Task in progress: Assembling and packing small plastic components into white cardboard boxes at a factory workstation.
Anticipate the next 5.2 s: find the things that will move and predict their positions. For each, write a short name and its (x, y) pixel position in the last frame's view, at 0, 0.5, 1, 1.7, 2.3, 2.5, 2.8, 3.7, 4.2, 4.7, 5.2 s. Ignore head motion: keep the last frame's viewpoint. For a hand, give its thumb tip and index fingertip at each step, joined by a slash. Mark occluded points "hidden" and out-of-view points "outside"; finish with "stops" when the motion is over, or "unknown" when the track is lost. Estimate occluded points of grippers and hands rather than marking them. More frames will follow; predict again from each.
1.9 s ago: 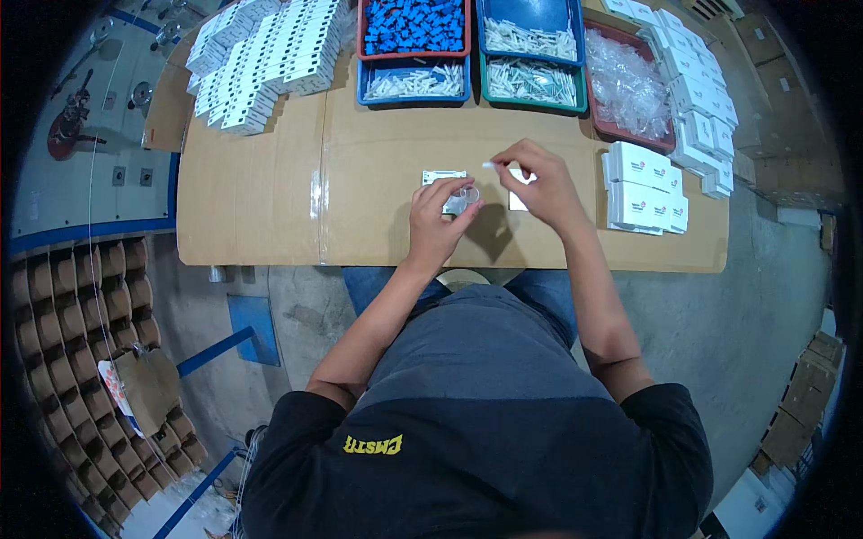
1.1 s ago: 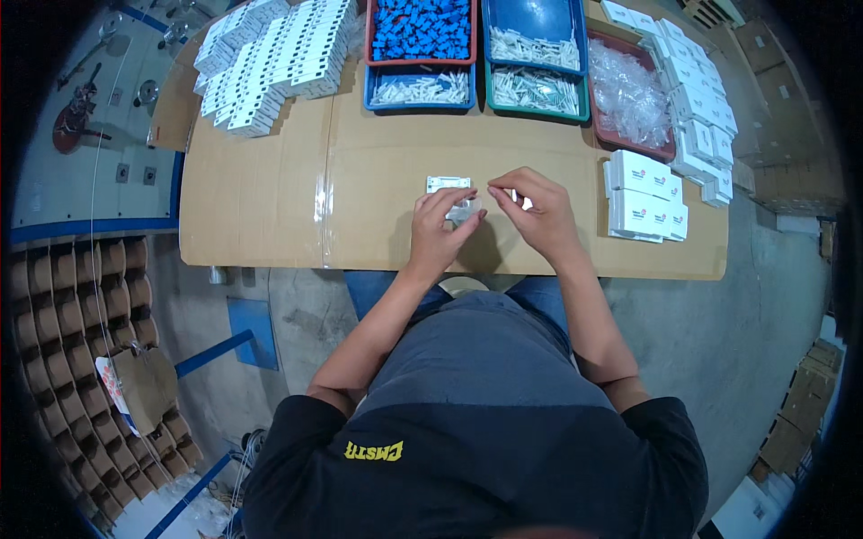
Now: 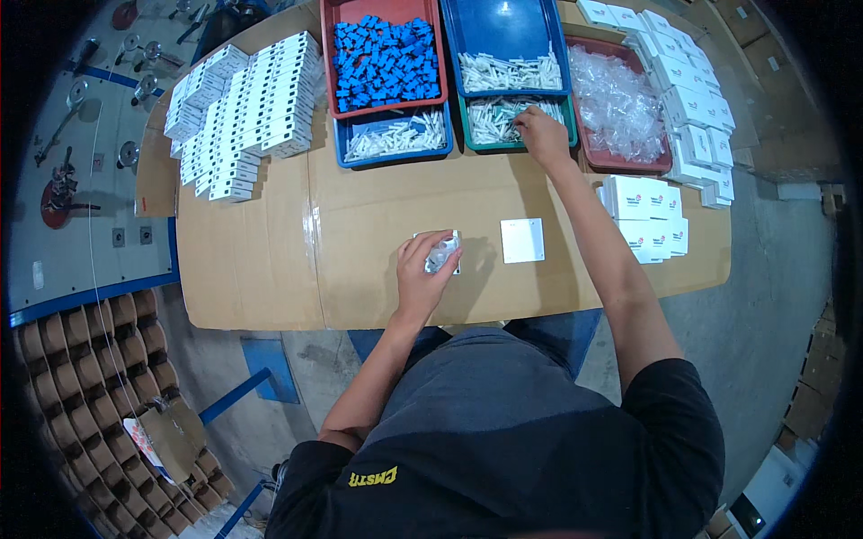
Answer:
small clear plastic bag: (441, 252) (439, 253) (434, 246) (440, 249) (448, 269) (444, 269) (440, 268) (418, 260) (418, 257) (421, 254) (437, 266)
thin white plastic piece: hidden hidden hidden (481, 206) (454, 261) hidden hidden hidden hidden hidden hidden
small white plastic piece: hidden hidden hidden hidden hidden hidden hidden hidden (428, 117) (436, 187) (445, 259)
left hand: (459, 253)/(451, 234) (457, 252)/(448, 234) (451, 246)/(439, 222) (460, 250)/(448, 224) (473, 271)/(461, 243) (469, 269)/(458, 242) (464, 270)/(451, 244) (436, 262)/(422, 238) (436, 258)/(423, 233) (441, 253)/(425, 224) (458, 265)/(446, 236)
right hand: (520, 127)/(517, 123) (516, 126)/(517, 122) (536, 123)/(539, 120) (498, 204)/(498, 194) (470, 262)/(464, 254) (467, 237)/(462, 228) (459, 189)/(458, 180) (432, 120)/(438, 117) (434, 119)/(440, 118) (450, 189)/(453, 183) (460, 260)/(455, 248)

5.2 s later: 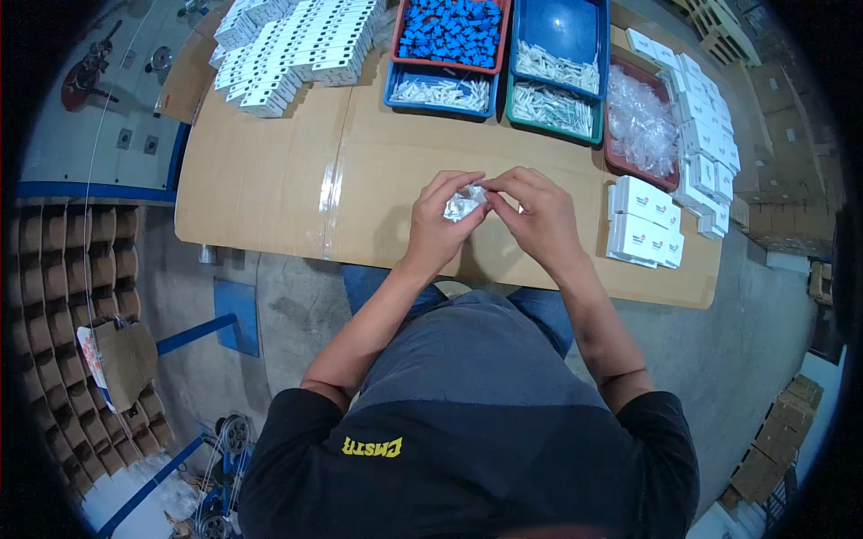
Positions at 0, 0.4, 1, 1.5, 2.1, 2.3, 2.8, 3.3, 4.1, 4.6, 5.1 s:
small clear plastic bag: (465, 202) (469, 205) (473, 202) (469, 197) (470, 191) (469, 193) (474, 190) (473, 203) (451, 153) (451, 176) (452, 196)
small white plastic piece: hidden hidden hidden hidden hidden hidden (542, 120) (488, 192) hidden hidden hidden
left hand: (485, 206)/(481, 175) (490, 210)/(487, 179) (491, 207)/(487, 179) (488, 201)/(483, 175) (488, 198)/(483, 173) (487, 199)/(482, 173) (487, 196)/(485, 171) (491, 208)/(489, 179) (420, 130)/(467, 117) (427, 152)/(470, 147) (427, 173)/(460, 175)
right hand: (493, 196)/(490, 184) (496, 199)/(493, 188) (547, 130)/(548, 125) (568, 81)/(568, 78) (564, 75)/(565, 76) (567, 74)/(569, 75) (543, 118)/(545, 111) (501, 199)/(495, 185) (542, 182)/(540, 171) (543, 181)/(541, 171) (582, 121)/(584, 116)

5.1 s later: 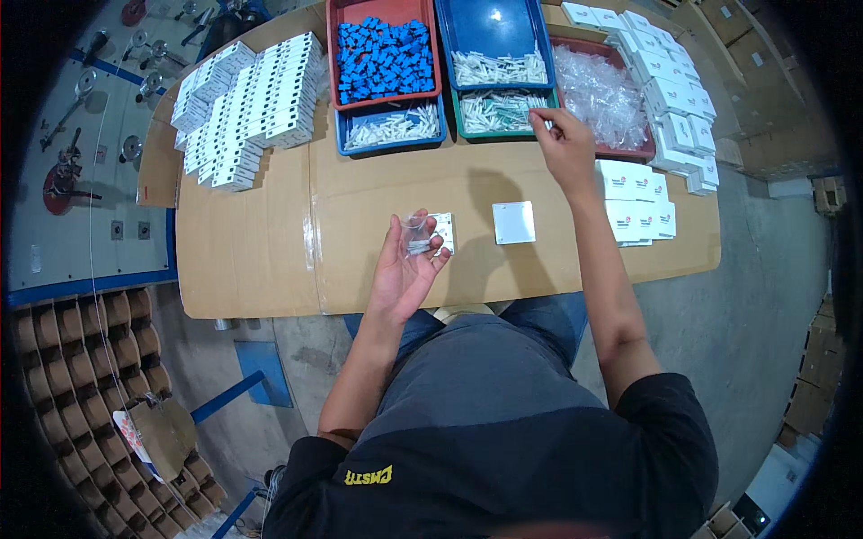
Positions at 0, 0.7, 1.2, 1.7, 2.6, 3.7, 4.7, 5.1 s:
small clear plastic bag: (418, 234) (419, 230) (424, 217) (436, 223) (432, 232) (439, 227) stops
thin white plastic piece: hidden hidden (516, 123) (442, 239) hidden hidden hidden hidden
left hand: (389, 219)/(421, 212) (394, 214)/(426, 206) (398, 202)/(428, 194) (410, 205)/(443, 199) (409, 208)/(444, 204) (423, 223)/(428, 216) stops
right hand: (531, 120)/(533, 114) (525, 116)/(527, 116) (520, 125)/(523, 122) (461, 242)/(458, 231) (446, 224)/(445, 211) (460, 223)/(456, 216) stops

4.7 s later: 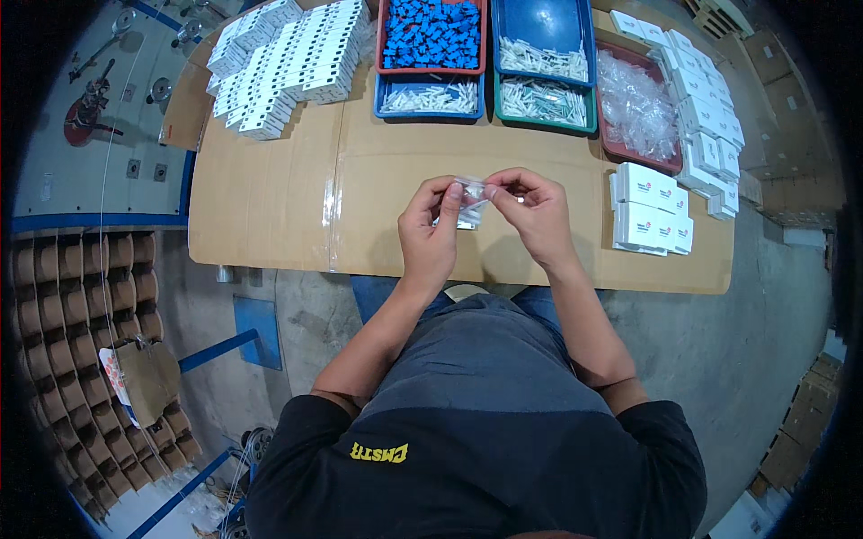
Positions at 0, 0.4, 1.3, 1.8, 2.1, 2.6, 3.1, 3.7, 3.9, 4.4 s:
small clear plastic bag: (471, 198) (471, 199) (471, 206) (475, 207) (475, 209) (467, 221) (459, 235) (456, 210) (452, 210) (456, 215)
open small white box: (461, 214) (461, 214) (461, 214) (461, 214) (461, 214) (461, 214) (461, 214) (453, 197) (450, 194) (459, 211)
left hand: (455, 188)/(463, 183) (457, 188)/(464, 184) (460, 192)/(459, 187) (466, 196)/(466, 186) (468, 198)/(468, 189) (455, 213)/(457, 204) (452, 237)/(452, 223) (451, 221)/(445, 203) (450, 217)/(443, 200) (451, 213)/(449, 205)
right hand: (487, 191)/(484, 184) (484, 189)/(482, 183) (481, 197)/(478, 191) (484, 198)/(480, 192) (481, 200)/(478, 195) (482, 214)/(479, 212) (472, 243)/(467, 228) (468, 214)/(466, 203) stops

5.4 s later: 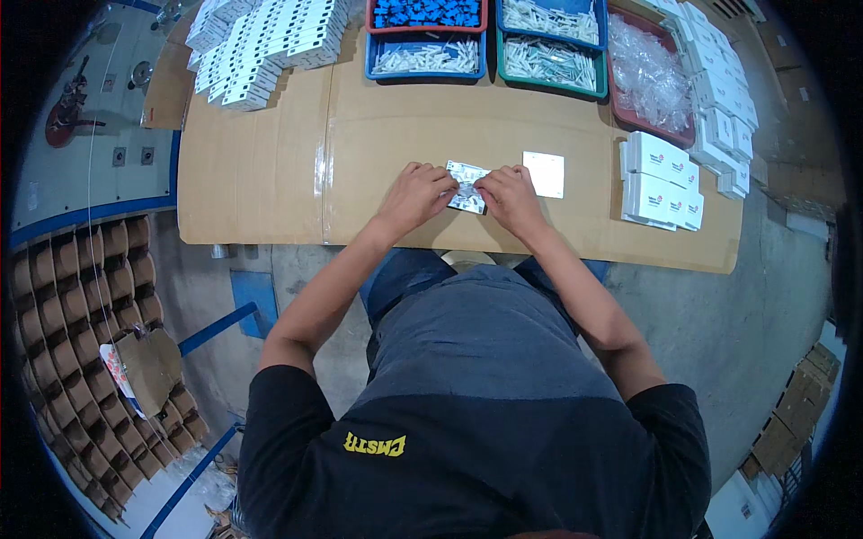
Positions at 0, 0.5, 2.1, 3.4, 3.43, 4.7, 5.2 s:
open small white box: (467, 187) (470, 187) (466, 175) (453, 166) (452, 166) (458, 174) (462, 179)
left hand: (452, 198)/(454, 187) (460, 215)/(458, 194) (469, 213)/(461, 188) (473, 214)/(447, 169) (473, 213)/(448, 168) (475, 209)/(447, 165) (472, 207)/(443, 162)
right hand: (481, 192)/(479, 187) (482, 208)/(481, 202) (487, 193)/(488, 183) outside outside outside outside

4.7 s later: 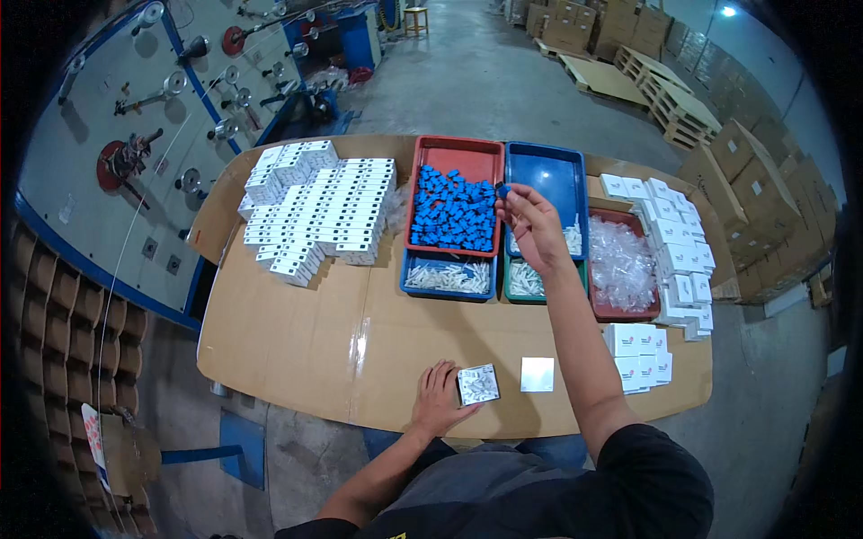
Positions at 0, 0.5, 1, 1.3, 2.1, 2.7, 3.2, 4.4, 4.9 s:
blue plastic component: (503, 191) (547, 233) (559, 273) (568, 265) (550, 300) (469, 368) (462, 374) stops
right hand: (514, 194)/(508, 186) (559, 234)/(547, 220) (545, 289)/(560, 263) (556, 285)/(565, 245) (564, 303)/(535, 291) (473, 375)/(473, 360) (468, 380)/(463, 364) (473, 385)/(472, 362) (530, 379)/(550, 362)

